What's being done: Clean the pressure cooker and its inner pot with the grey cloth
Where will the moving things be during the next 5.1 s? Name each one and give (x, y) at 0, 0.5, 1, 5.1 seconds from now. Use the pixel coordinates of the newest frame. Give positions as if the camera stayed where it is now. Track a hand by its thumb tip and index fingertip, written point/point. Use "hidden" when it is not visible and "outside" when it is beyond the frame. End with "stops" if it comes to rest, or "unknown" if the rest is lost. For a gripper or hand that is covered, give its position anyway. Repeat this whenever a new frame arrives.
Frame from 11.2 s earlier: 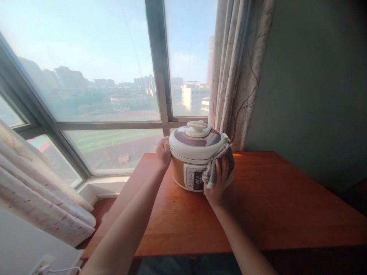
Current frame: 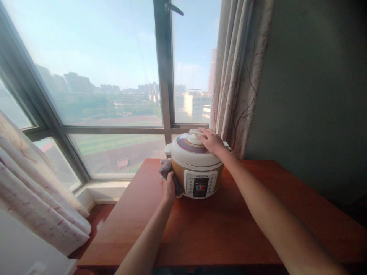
grey cloth: hidden hidden (177, 173) (178, 165)

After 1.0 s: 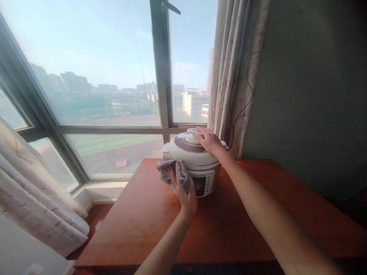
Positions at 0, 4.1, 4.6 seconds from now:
grey cloth: (175, 173) (176, 165) (176, 146)
left hand: (190, 178)/(178, 165) (199, 172)/(182, 157) (186, 160)/(179, 143)

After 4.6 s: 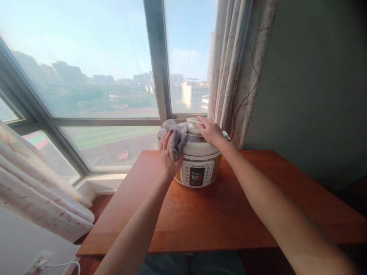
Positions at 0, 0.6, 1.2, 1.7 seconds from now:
grey cloth: (174, 137) (178, 125) (196, 158) (202, 189)
left hand: (184, 151)/(177, 134) (181, 132)/(184, 126) (203, 187)/(215, 173) (193, 201)/(199, 202)

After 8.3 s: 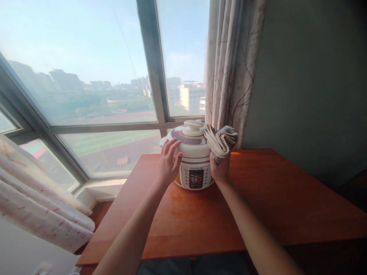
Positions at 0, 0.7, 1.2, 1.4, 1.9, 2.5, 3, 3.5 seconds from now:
grey cloth: (214, 148) (222, 152) (194, 139) (193, 139) (171, 151) (179, 147) (213, 162) (173, 151)
left hand: (181, 153)/(181, 143) (180, 154)/(181, 142) (155, 162)/(153, 158) (166, 169)/(165, 164) (157, 166)/(167, 153) (189, 164)/(181, 145) (214, 183)/(223, 168) (182, 166)/(169, 147)

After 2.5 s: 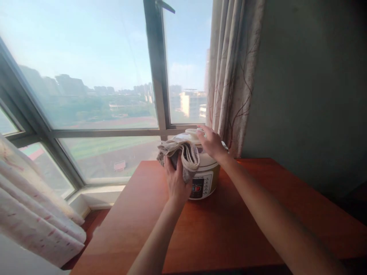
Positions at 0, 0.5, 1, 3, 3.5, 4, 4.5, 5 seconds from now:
grey cloth: (180, 155) (213, 171) (174, 159) hidden (161, 157) stops
white and brown pressure cooker lid: (197, 144) (197, 144) (197, 144) (191, 148) (223, 133) (275, 174) (271, 205) (263, 210)
left hand: (189, 173)/(182, 153) (215, 193)/(223, 178) (183, 175)/(169, 155) unknown
right hand: (198, 132)/(196, 127) (185, 134)/(183, 133) (186, 134)/(188, 131) (185, 134)/(189, 131) (220, 111)/(229, 110) (268, 150)/(273, 146) (259, 180)/(262, 172) (252, 187)/(255, 180)

